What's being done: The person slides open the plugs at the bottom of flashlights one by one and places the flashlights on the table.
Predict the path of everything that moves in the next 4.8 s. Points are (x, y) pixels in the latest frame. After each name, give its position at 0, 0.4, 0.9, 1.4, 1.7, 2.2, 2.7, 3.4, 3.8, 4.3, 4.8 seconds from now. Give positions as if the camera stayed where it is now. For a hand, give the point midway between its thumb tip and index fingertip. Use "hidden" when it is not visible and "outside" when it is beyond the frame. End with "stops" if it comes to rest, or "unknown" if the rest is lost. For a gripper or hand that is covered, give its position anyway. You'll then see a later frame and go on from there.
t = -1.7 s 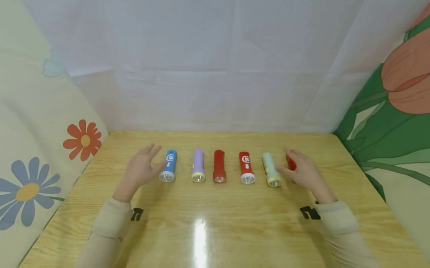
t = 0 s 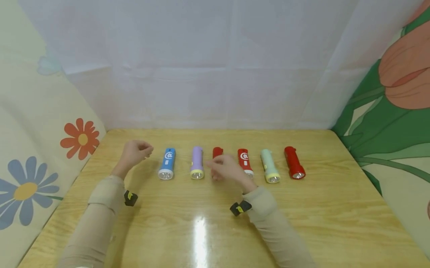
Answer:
left hand: (152, 149) (155, 151) (157, 154) (161, 158) (162, 157) (165, 158) (166, 159) (166, 156) (164, 153) stops
right hand: (209, 169) (194, 171) (178, 173) (168, 177) (168, 176) (167, 175) (166, 175) (166, 173) (166, 176) stops

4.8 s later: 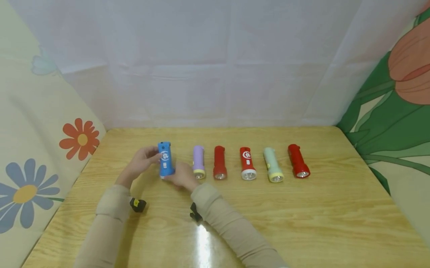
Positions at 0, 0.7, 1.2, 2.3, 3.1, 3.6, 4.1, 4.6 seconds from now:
left hand: (162, 152) (161, 155) (161, 159) (162, 162) (160, 161) (155, 151) (158, 152) (159, 153)

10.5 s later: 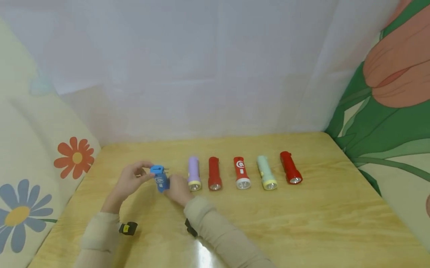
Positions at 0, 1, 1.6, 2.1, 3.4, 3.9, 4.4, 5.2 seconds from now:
left hand: (154, 172) (155, 165) (156, 161) (156, 159) (159, 161) stops

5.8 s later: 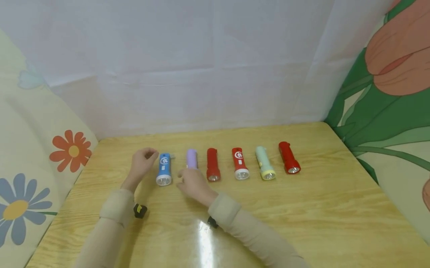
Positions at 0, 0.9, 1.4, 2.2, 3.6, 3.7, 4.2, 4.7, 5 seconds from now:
left hand: (157, 154) (173, 160) (178, 155) (183, 151) (185, 150) (185, 150) (184, 146) stops
right hand: (178, 181) (196, 180) (196, 177) (197, 177) (199, 179) (199, 179) (195, 179) (193, 178) (190, 177)

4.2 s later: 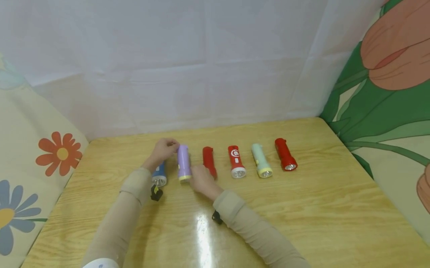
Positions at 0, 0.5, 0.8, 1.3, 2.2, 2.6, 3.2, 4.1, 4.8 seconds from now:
left hand: (179, 146) (178, 145) (177, 144) (177, 144) (175, 146) (173, 151) (175, 156) (173, 159) (171, 151)
right hand: (191, 179) (189, 179) (186, 177) (188, 177) (188, 174) (187, 174) (187, 174) (185, 171) (184, 172)

